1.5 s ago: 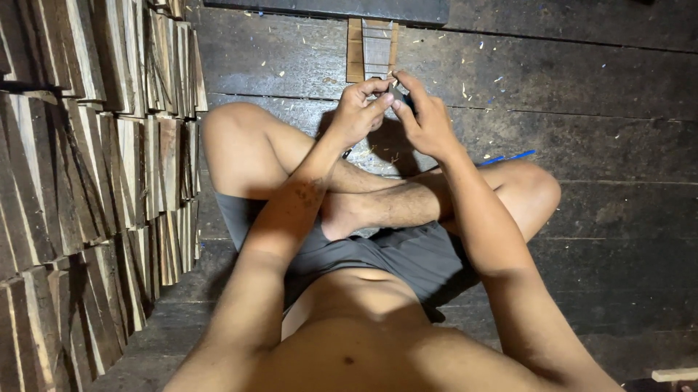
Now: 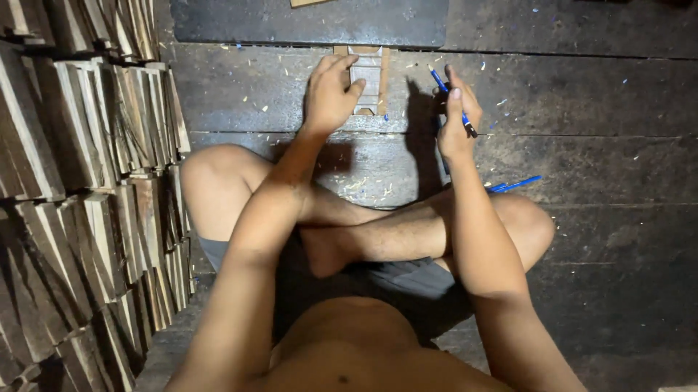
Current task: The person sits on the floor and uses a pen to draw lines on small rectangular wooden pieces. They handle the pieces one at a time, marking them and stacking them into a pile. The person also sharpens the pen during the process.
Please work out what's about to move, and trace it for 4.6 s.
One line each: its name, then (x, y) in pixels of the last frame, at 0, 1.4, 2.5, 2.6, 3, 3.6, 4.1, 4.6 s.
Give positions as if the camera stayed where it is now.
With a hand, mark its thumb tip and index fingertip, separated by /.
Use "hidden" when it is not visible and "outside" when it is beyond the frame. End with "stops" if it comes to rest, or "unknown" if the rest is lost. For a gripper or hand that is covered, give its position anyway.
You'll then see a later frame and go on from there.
blue pen with black end: (454, 103) (409, 73) (407, 110) (404, 107) (404, 133) (380, 133) stops
left hand: (360, 80)/(355, 55) (369, 97)/(362, 74) (371, 98)/(361, 77) (371, 99)/(360, 78) (369, 99)/(364, 73) stops
right hand: (457, 91)/(449, 70) (401, 66)/(401, 69) (399, 104)/(408, 114) (395, 101)/(403, 110) (397, 129)/(402, 133) (372, 128)/(380, 135) stops

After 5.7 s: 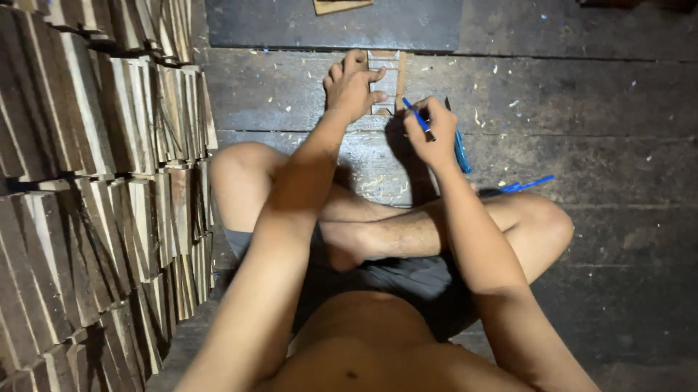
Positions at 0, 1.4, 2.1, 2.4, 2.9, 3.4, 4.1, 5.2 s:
blue pen with black end: (418, 119) (426, 40) (405, 47) (413, 43) (416, 26) (510, 81) (403, 80) (379, 18)
grey notched template: (383, 83) (384, 86) (382, 86) (383, 86) (385, 86) (385, 77) (391, 75) (403, 81)
left hand: (388, 97)/(385, 72) (389, 97)/(383, 75) (387, 98)/(384, 76) (388, 97)/(384, 76) (387, 96)/(384, 74) (394, 96)/(398, 82) (426, 115)/(422, 104) (422, 140)/(417, 111)
right hand: (411, 114)/(415, 116) (411, 44)/(421, 50) (391, 49)/(391, 51) (394, 45)/(397, 48) (405, 40)/(411, 36) (497, 71)/(510, 69) (385, 90)/(390, 85) (372, 38)/(383, 33)

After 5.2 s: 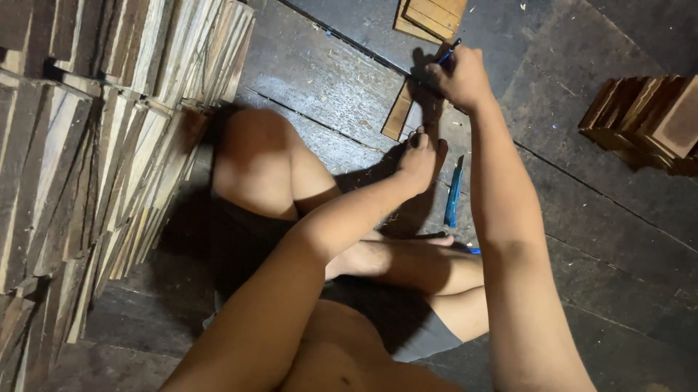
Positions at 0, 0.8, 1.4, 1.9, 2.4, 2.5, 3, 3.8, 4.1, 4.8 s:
blue pen with black end: (446, 54) (432, 70) (431, 97) (439, 138) (498, 210) (504, 211) (509, 208) (571, 194) outside (697, 130)
grey notched template: (426, 115) (424, 118) (427, 112) (429, 106) (427, 103) (405, 93) (374, 90) hidden hidden (364, 87)
wooden piece with dark centre: (413, 113) (413, 113) (413, 113) (413, 113) (413, 113) (413, 113) (426, 107) outside outside outside
wooden piece with dark centre: (679, 118) (679, 118) (679, 118) (679, 118) (679, 118) (679, 118) (679, 118) (679, 118) (684, 114) (697, 106)
left hand: (420, 174)/(426, 147) (424, 169)/(427, 148) (431, 144)/(430, 143) (444, 157)/(438, 132) (434, 122)/(432, 80) (424, 106)/(419, 79) (449, 136)/(432, 84) (482, 14)/outside (464, 35)/outside (382, 95)/(363, 55)
right hand: (431, 68)/(443, 69) (425, 82)/(433, 87) (423, 97)/(430, 92) (431, 138)/(436, 133) (492, 190)/(492, 191) (500, 189)/(503, 186) (507, 186)/(505, 181) (579, 175)/(587, 156) outside (661, 112)/outside

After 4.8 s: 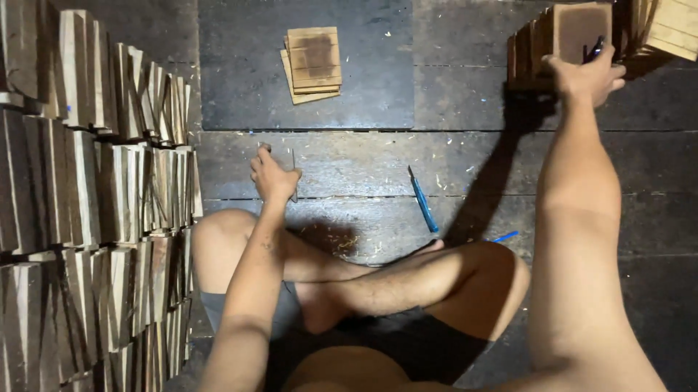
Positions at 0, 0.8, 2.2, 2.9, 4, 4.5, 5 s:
blue pen with black end: (594, 52) (403, 188) (363, 188) (371, 174) (385, 160) hidden hidden
grey notched template: (281, 171) (276, 175) (349, 167) (351, 160) (353, 165) (354, 155) (356, 158)
wooden piece with dark centre: (581, 33) (431, 128) (352, 164) stops
left hand: (298, 169)/(268, 149) (289, 171)/(255, 155) (353, 168)/(338, 150) (353, 186)/(350, 160) (358, 178)/(359, 162) stops
right hand: (549, 56)/(604, 45) (410, 153)/(411, 155) (347, 194)/(360, 181) (358, 180)/(367, 181) (376, 157)/(374, 164) unknown

